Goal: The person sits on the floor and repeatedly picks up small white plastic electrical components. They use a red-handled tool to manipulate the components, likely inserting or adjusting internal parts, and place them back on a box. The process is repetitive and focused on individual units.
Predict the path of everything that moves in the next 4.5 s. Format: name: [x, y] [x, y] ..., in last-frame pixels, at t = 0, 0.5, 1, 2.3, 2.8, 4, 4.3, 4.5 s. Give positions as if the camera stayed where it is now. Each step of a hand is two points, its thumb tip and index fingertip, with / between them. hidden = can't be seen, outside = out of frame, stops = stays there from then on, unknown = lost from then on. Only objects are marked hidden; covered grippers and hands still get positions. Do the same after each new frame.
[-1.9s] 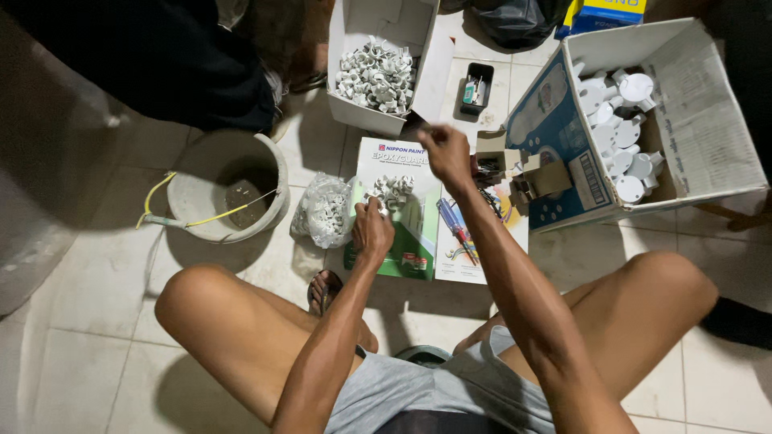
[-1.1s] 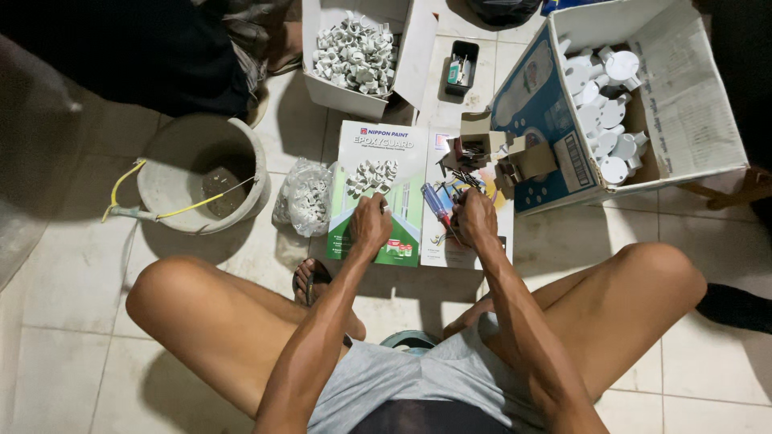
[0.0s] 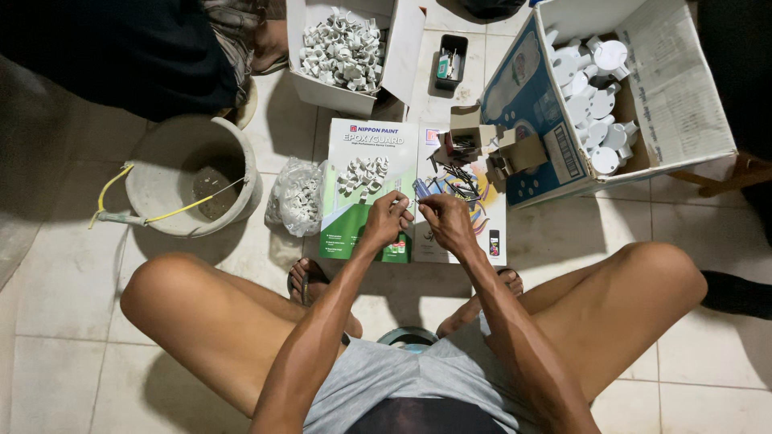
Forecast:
small dark nail: [419, 204] [417, 205] [414, 201] [408, 203] [405, 196] [406, 186] stops
right hand: [420, 206]/[417, 203] [421, 210]/[418, 207] [413, 204]/[409, 196] [433, 220]/[441, 215] [429, 215]/[432, 212] [429, 210]/[430, 214] [430, 208]/[428, 213] [423, 215]/[427, 220]

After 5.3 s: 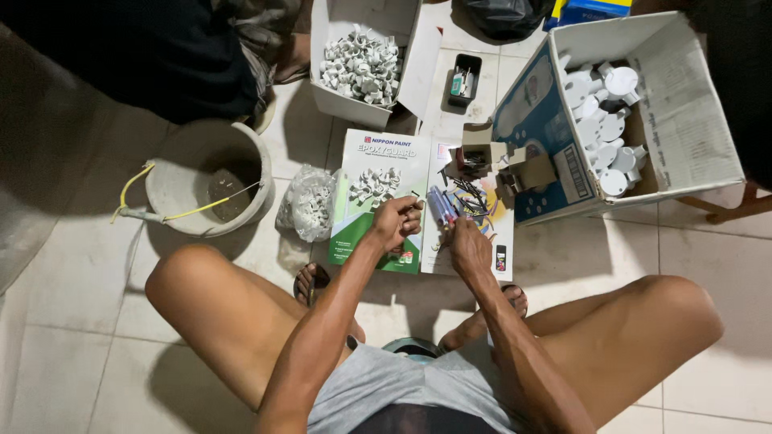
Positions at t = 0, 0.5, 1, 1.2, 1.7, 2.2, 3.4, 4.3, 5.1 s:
white plastic cable clip: [417, 203] [417, 204] [427, 213] [428, 216] [421, 233] hidden hidden hidden hidden
white plastic cable clip: hidden hidden hidden hidden hidden hidden [381, 207] [394, 214] [403, 213]
left hand: [414, 197]/[421, 205] [413, 200]/[416, 209] [430, 213]/[432, 219] [429, 217]/[430, 224] [374, 197]/[371, 197] [376, 211]/[376, 202] [386, 217]/[385, 213] [394, 223]/[397, 205] [417, 219]/[413, 204]
right hand: [451, 227]/[458, 232] [443, 201]/[437, 197] [429, 208]/[431, 207] [433, 208]/[433, 211] [418, 228]/[422, 229] [402, 115]/[408, 109] [458, 222]/[465, 220] [462, 220]/[462, 219] [446, 213]/[443, 208]

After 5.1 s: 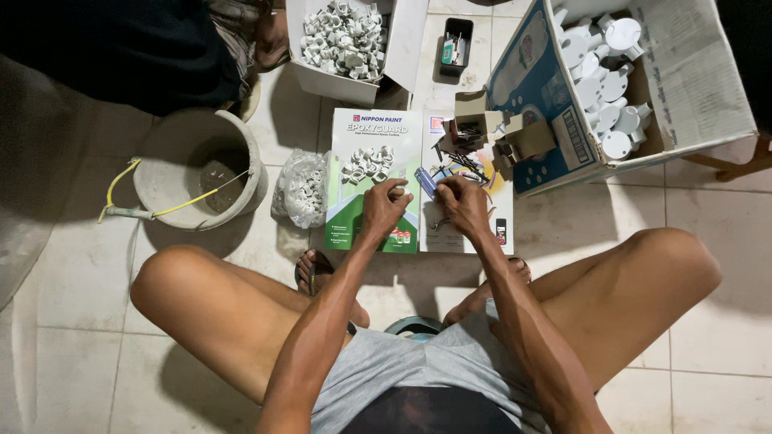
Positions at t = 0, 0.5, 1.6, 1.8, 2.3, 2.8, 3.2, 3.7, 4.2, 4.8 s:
white plastic cable clip: [397, 192] [408, 189] [417, 187] [418, 186] [419, 185] [419, 184] [423, 183] [419, 197] [420, 197] [400, 182]
small dark nail: [435, 190] [418, 183] [420, 183] [421, 183] [422, 181] [422, 181] [425, 179] hidden hidden [405, 175]
left hand: [412, 197]/[407, 182] [416, 200]/[415, 183] [421, 192]/[417, 190] [420, 191]/[415, 185] [421, 189]/[415, 184] [423, 190]/[416, 185] [429, 185]/[422, 180] [416, 189]/[424, 194] [417, 187]/[426, 191] [405, 184]/[408, 188]
right hand: [440, 188]/[437, 183] [424, 184]/[417, 181] [426, 179]/[420, 178] [426, 179]/[421, 176] [431, 176]/[423, 173] [429, 175]/[422, 172] [432, 172]/[426, 172] [419, 184]/[416, 180] [420, 183]/[421, 182] [438, 205]/[443, 193]

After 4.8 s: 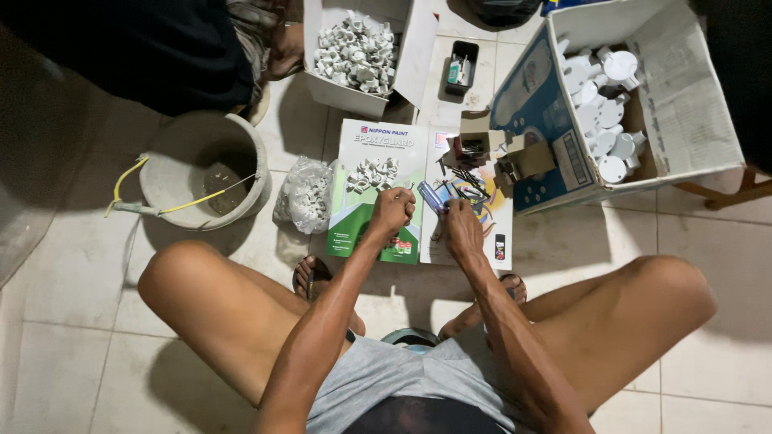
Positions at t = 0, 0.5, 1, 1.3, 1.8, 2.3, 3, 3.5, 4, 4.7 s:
screwdriver with clear blue and red handle: [439, 207] [425, 194] [431, 202] [426, 195] [429, 194] [438, 193] stops
right hand: [442, 218]/[447, 207] [433, 208]/[430, 201] [436, 210]/[433, 207] [437, 208]/[430, 201] [435, 206]/[432, 194] [442, 205]/[440, 194] [444, 204]/[440, 193] [442, 203]/[438, 193] [440, 204]/[436, 212] [444, 204]/[438, 210]

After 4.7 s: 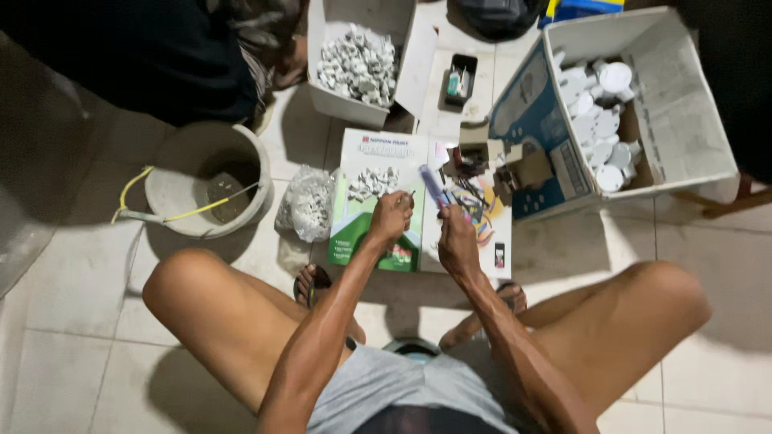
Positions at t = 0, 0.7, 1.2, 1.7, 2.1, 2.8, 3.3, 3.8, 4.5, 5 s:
screwdriver with clear blue and red handle: [439, 201] [453, 202] [443, 207] [442, 203] [445, 219] [440, 214] stops
white plastic cable clip: [408, 198] [407, 196] [406, 194] [407, 196] [418, 201] [428, 215] [429, 216] hidden hidden hidden
left hand: [408, 195]/[412, 206] [409, 193]/[408, 204] [408, 191]/[411, 203] [409, 194]/[412, 201] [414, 193]/[422, 202] [427, 216]/[430, 221] [428, 212]/[430, 219] [389, 204]/[390, 204] [390, 205]/[382, 207] [390, 202]/[385, 194]
right hand: [446, 212]/[440, 217] [453, 209]/[449, 216] [447, 218]/[441, 221] [445, 217]/[439, 217] [445, 214]/[449, 226] [433, 206]/[433, 199] [435, 203]/[435, 201] [446, 195]/[447, 198] [410, 107]/[414, 108] [466, 205]/[470, 200]

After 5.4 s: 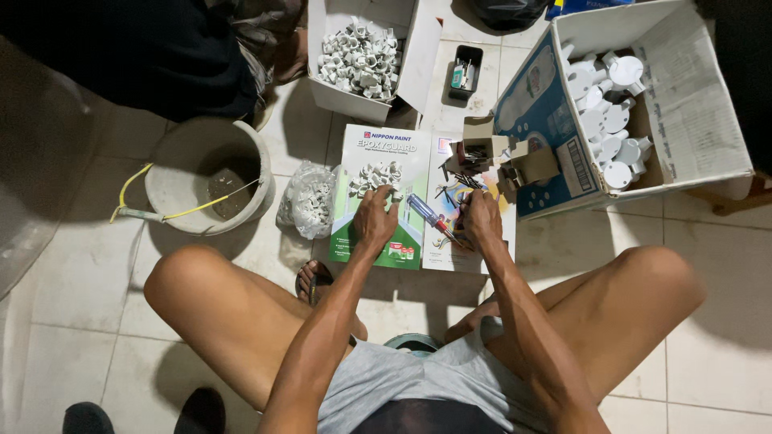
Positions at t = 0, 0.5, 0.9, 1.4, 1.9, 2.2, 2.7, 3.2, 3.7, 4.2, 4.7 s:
screwdriver with clear blue and red handle: [439, 224] [439, 224] [439, 224] [439, 224] [439, 224] [439, 224] [439, 224] [433, 225] [425, 205] [401, 205] [426, 219]
white plastic cable clip: [391, 201] [398, 202] [398, 206] [410, 200] [416, 202] [421, 207] [421, 208] [409, 201] stops
small dark nail: hidden hidden [467, 198] [421, 198] [420, 201] [425, 205] [425, 204] [411, 194] stops
left hand: [395, 206]/[393, 192] [401, 209]/[400, 204] [399, 207]/[398, 208] [413, 203]/[418, 206] [415, 205]/[418, 203] [417, 208]/[423, 207] [424, 209]/[431, 209] [410, 192]/[416, 198] [408, 197]/[414, 202] stops
right hand: [463, 205]/[470, 203] [470, 197]/[475, 196] [471, 198]/[473, 193] [428, 202]/[427, 199] [422, 205]/[423, 200] [423, 208]/[426, 198] [421, 206]/[425, 201] [430, 228]/[445, 213] [439, 211]/[443, 205] [451, 206]/[450, 197] [438, 217]/[441, 209]

